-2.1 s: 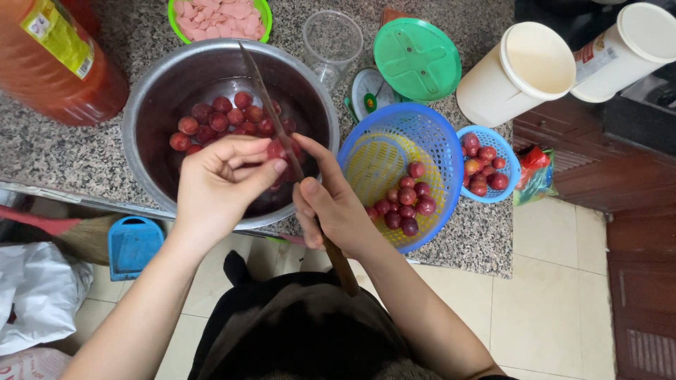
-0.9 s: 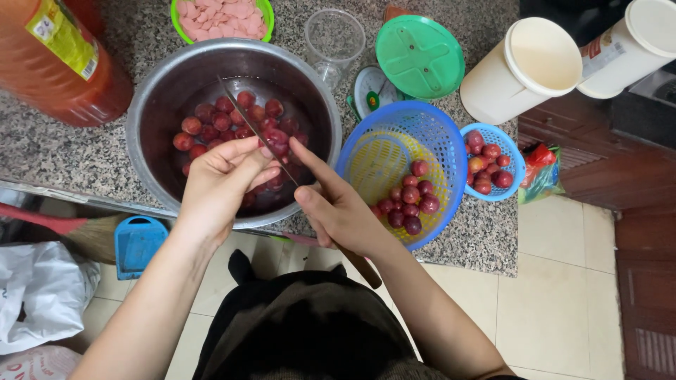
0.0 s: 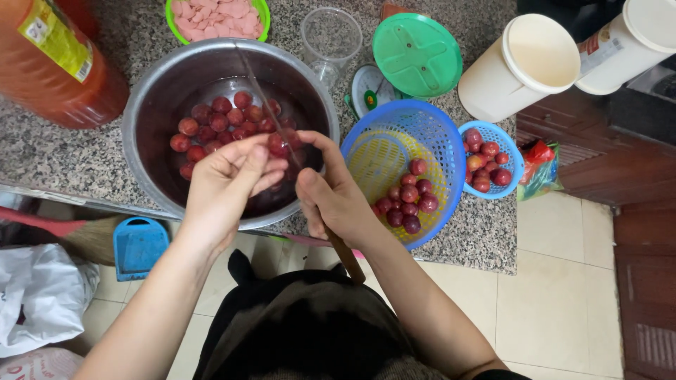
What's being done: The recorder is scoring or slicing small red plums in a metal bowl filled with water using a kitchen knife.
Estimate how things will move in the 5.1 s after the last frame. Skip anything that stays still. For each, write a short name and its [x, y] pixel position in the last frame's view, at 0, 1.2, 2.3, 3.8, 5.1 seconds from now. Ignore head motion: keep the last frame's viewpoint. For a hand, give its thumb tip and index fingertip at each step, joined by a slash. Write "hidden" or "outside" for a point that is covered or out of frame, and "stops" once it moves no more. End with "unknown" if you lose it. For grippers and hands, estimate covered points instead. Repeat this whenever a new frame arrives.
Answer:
long kitchen knife with wooden handle: [297, 164] [307, 169] [299, 174] [292, 161] [533, 212]
small red plum: [283, 144] [269, 140] [270, 140] [271, 139] hidden
left hand: [263, 154]/[266, 135] [266, 155]/[263, 121] [260, 148]/[262, 130] [269, 160]/[261, 129] [399, 224]/[400, 209]
right hand: [306, 173]/[301, 136] [320, 161]/[288, 144] [305, 180]/[293, 141] [304, 168]/[288, 132] [566, 212]/[508, 194]

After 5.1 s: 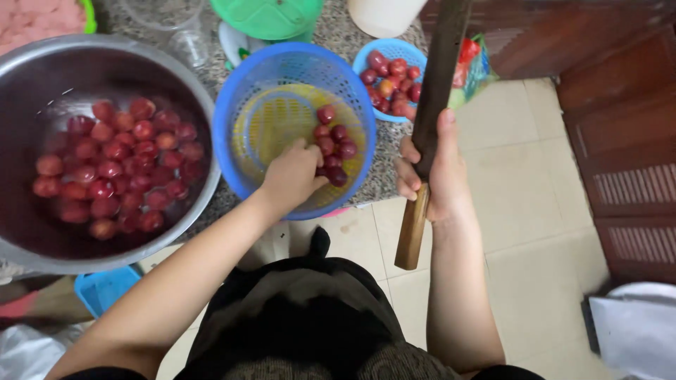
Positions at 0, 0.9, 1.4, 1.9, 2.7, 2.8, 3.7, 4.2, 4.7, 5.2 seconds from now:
long kitchen knife with wooden handle: [429, 121] [255, 173] [124, 192] [108, 174] [113, 168] [125, 162] [105, 191] [114, 182] [105, 172] [118, 166]
small dark red plum: hidden [196, 123] [107, 162] [71, 159] [56, 169] [35, 166] [71, 163] [81, 160] [55, 176] [65, 161]
left hand: [323, 181]/[318, 164] [179, 133]/[189, 117] [93, 179]/[98, 162] [48, 187]/[25, 158] [70, 207]/[56, 182] [63, 191]/[14, 159] [79, 190]/[48, 160] [68, 185]/[62, 159] [74, 207]/[54, 188] [61, 186]/[60, 151]
right hand: [455, 111]/[403, 110] [243, 168]/[227, 123] [133, 215]/[122, 147] [107, 184]/[106, 136] [108, 152]/[97, 148] [130, 143]/[111, 166] [113, 205]/[103, 153] [110, 190]/[112, 149] [107, 176]/[95, 148] [122, 159]/[109, 167]

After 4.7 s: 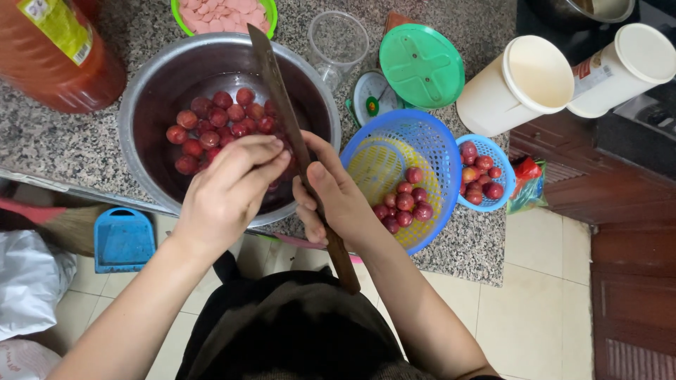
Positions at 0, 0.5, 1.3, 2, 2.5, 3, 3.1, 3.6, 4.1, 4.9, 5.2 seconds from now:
long kitchen knife with wooden handle: [302, 158] [314, 158] [293, 175] [297, 170] [301, 154] [389, 172] [418, 178] [524, 221] [451, 205] [302, 181] [291, 169]
small dark red plum: [281, 148] [263, 135] [281, 148] [290, 153] [285, 154] hidden hidden hidden hidden hidden hidden
small dark red plum: hidden hidden hidden hidden hidden hidden hidden hidden [392, 165] [281, 146] [281, 143]
left hand: [273, 174]/[281, 157] [254, 152]/[261, 126] [272, 163]/[271, 138] [275, 163]/[283, 145] [267, 187]/[281, 163] [255, 142]/[258, 124] [292, 145]/[300, 133] [379, 218]/[374, 205] [384, 164]/[389, 153] [271, 155]/[273, 143] [273, 163]/[266, 139]
right hand: [315, 164]/[294, 137] [334, 158]/[295, 154] [300, 187]/[299, 143] [303, 182]/[304, 143] [319, 158]/[293, 144] [412, 150]/[364, 154] [445, 157]/[397, 159] [555, 218]/[502, 204] [470, 209]/[452, 182] [302, 194]/[305, 141] [295, 181]/[298, 140]

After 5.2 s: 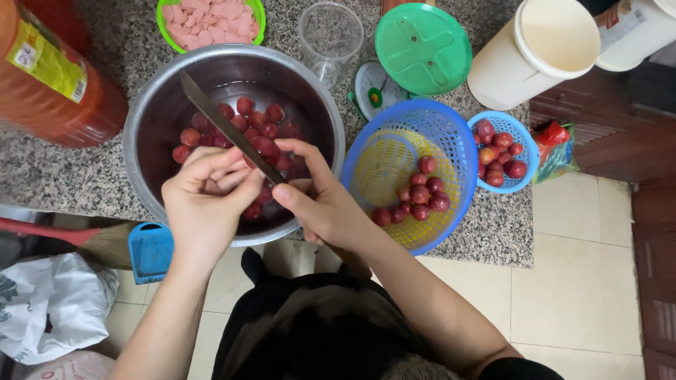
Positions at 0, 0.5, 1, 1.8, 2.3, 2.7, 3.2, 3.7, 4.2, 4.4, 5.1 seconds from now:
long kitchen knife with wooden handle: [275, 177] [274, 170] [284, 166] [297, 182] [285, 187] [291, 174] [286, 176] [287, 172] [295, 172] [298, 168] [286, 179]
left hand: [256, 172]/[245, 149] [246, 157]/[267, 157] [268, 173]/[260, 147] [254, 160]/[259, 136] [250, 162]/[257, 146] [272, 172]/[263, 145] [257, 162]/[261, 148] [261, 169]/[247, 139] [249, 157]/[259, 138] [240, 153]/[259, 151] [258, 166]/[258, 143]
right hand: [278, 190]/[279, 145] [280, 189]/[283, 140] [292, 176]/[286, 142] [299, 185]/[284, 148] [289, 199]/[283, 151] [297, 179]/[290, 149] [291, 183]/[284, 150] [295, 173]/[275, 143] [306, 168]/[278, 142] [313, 165]/[279, 144] [296, 191]/[289, 149]

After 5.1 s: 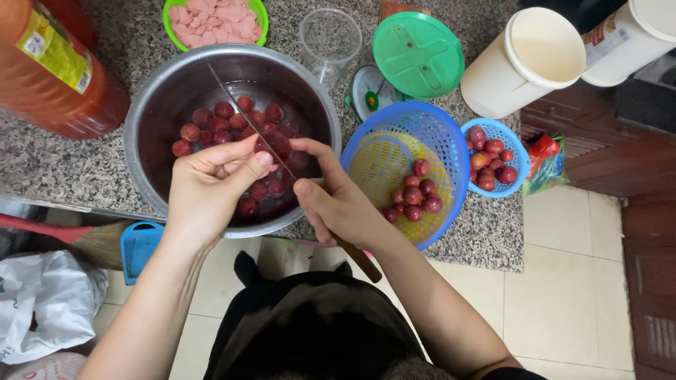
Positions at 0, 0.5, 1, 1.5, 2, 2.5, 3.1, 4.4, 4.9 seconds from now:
long kitchen knife with wooden handle: [289, 173] [300, 160] [296, 165] [315, 162] [472, 174] [530, 213] [397, 178] [290, 165] [294, 160]
small dark red plum: [272, 147] [282, 139] [276, 146] [261, 135] hidden hidden hidden hidden hidden
small red plum: hidden hidden hidden hidden hidden hidden [360, 141] [278, 140] [278, 142]
left hand: [263, 160]/[263, 138] [264, 157]/[257, 128] [273, 162]/[264, 136] [244, 159]/[257, 138] [377, 174]/[391, 166] [424, 204]/[413, 183] [354, 145]/[363, 134] [252, 142]/[270, 144] [281, 163]/[262, 126]
right hand: [299, 184]/[293, 145] [307, 165]/[300, 133] [305, 172]/[289, 135] [325, 149]/[321, 198] [503, 161]/[448, 155] [564, 205]/[507, 193] [403, 182]/[391, 146] [295, 175]/[297, 132] [303, 169]/[297, 132]

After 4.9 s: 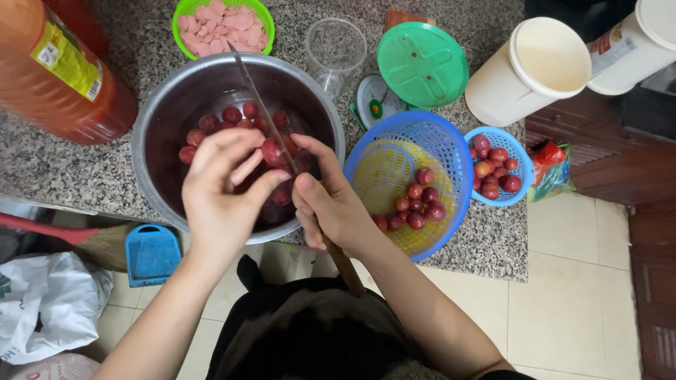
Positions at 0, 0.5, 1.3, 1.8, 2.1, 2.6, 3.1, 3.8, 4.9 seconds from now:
long kitchen knife with wooden handle: [294, 169] [300, 169] [297, 185] [301, 183] [305, 174] [310, 182] [312, 169] [315, 169] [335, 171]
small red plum: [278, 151] [279, 152] [275, 145] [289, 152] [295, 148] [290, 151] [292, 151] [286, 146] [286, 147]
left hand: [281, 172]/[262, 136] [279, 169]/[266, 143] [261, 150]/[279, 139] [278, 171]/[284, 145] [289, 171]/[273, 119] [285, 169]/[278, 144] [287, 167]/[282, 145] [285, 163]/[273, 126] [268, 149]/[294, 143]
right hand: [302, 179]/[297, 140] [311, 173]/[297, 144] [299, 206]/[300, 146] [306, 201]/[308, 148] [314, 191]/[317, 143] [315, 192]/[307, 149] [322, 174]/[308, 140] [329, 174]/[305, 137] [354, 164]/[309, 148]

